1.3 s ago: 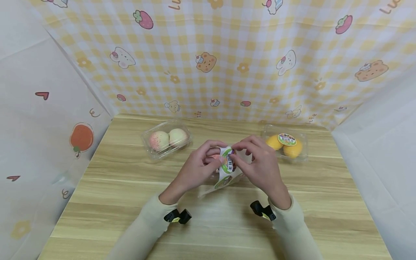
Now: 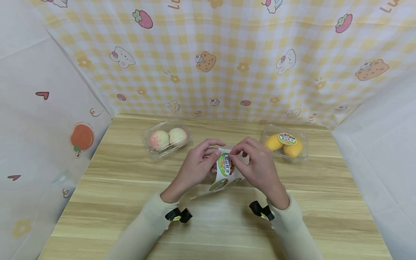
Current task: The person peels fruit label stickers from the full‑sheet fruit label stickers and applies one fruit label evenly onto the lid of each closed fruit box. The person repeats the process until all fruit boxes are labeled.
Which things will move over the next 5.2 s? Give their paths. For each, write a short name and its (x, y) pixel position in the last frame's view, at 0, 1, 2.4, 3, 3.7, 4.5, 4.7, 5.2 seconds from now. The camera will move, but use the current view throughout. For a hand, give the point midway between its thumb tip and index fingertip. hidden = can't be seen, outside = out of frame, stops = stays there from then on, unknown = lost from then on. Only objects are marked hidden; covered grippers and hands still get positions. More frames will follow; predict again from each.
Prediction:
white sheet of fruit label stickers: (222, 177) (219, 172) (213, 167) (209, 169) (182, 176) (151, 179) (147, 180) (138, 178)
left hand: (221, 150) (216, 147) (200, 150) (190, 152) (156, 156) (116, 163) (109, 164) (100, 164)
right hand: (230, 156) (228, 161) stops

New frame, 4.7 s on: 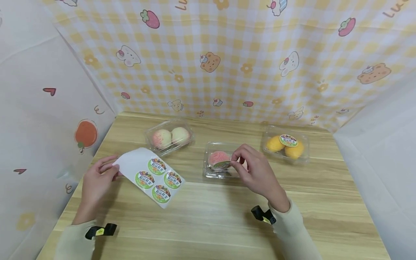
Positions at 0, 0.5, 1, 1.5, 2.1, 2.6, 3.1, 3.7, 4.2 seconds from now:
white sheet of fruit label stickers: (151, 176) (142, 175) (139, 172) stops
round fruit label sticker: (222, 165) (223, 164) (225, 162) (226, 160) (226, 159) (227, 158) (227, 159) (230, 158) (231, 155)
left hand: (112, 161) (103, 161) (99, 160) (98, 159) (127, 144) (171, 143) (215, 152) (227, 156) (226, 153)
right hand: (230, 164) (231, 163) (233, 161) (234, 159) (234, 158) (235, 157) (234, 157) (235, 157) (235, 154)

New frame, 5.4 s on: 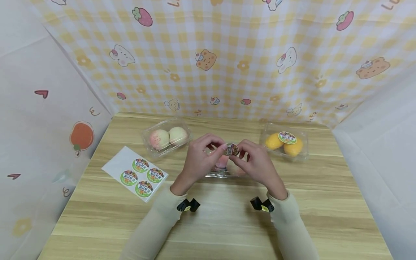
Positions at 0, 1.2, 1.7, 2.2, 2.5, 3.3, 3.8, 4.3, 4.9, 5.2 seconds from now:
left hand: (223, 146) (218, 151) (219, 149) (219, 148) (220, 149) (220, 150) (219, 151) stops
right hand: (230, 157) (238, 152) (237, 151) (238, 151) (238, 150) (237, 150) (236, 150) stops

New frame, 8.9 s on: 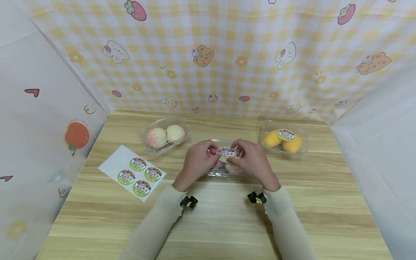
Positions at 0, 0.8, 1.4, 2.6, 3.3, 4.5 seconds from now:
right hand: (227, 155) (224, 156) (225, 156) (231, 156) (234, 156) (238, 156)

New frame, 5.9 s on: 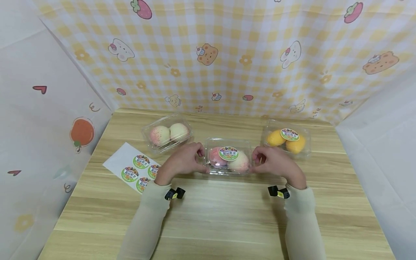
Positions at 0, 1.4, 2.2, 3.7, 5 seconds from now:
round fruit label sticker: (228, 153) (228, 150) (229, 146) (229, 140) (229, 137)
clear plastic box of peaches: (228, 157) (229, 155) (229, 150) (229, 144) (229, 141)
left hand: (205, 165) (206, 162) (206, 157) (207, 150) (208, 148)
right hand: (250, 168) (250, 167) (250, 162) (249, 156) (249, 154)

